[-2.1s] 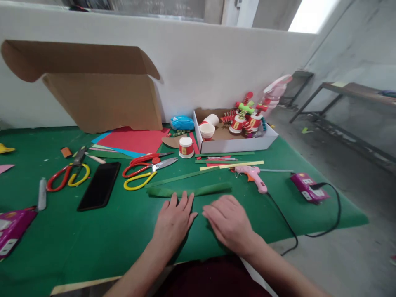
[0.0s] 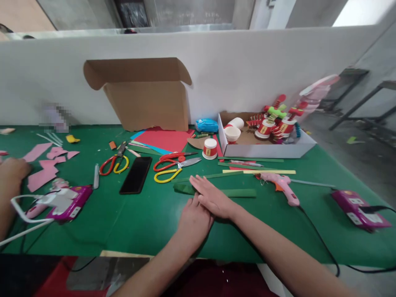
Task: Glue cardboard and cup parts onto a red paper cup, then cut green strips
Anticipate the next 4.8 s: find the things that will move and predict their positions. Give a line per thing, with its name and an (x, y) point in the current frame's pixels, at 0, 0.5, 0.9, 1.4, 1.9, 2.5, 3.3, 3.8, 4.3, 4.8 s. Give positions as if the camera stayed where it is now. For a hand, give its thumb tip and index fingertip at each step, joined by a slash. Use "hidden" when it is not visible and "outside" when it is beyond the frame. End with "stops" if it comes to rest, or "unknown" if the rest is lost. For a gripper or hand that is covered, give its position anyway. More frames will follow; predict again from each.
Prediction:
left hand: (211, 209)/(210, 199) (193, 208)/(192, 193) (184, 207)/(180, 193) (186, 203)/(188, 188) (191, 208)/(188, 194) (184, 209)/(182, 195) (216, 211)/(215, 195) (186, 205)/(186, 194) (177, 202)/(177, 193) (204, 207)/(202, 190)
right hand: (196, 197)/(188, 179) (188, 210)/(183, 187) (186, 213)/(182, 191) (187, 218)/(182, 193) (218, 219)/(208, 193) (239, 214)/(230, 191) unknown

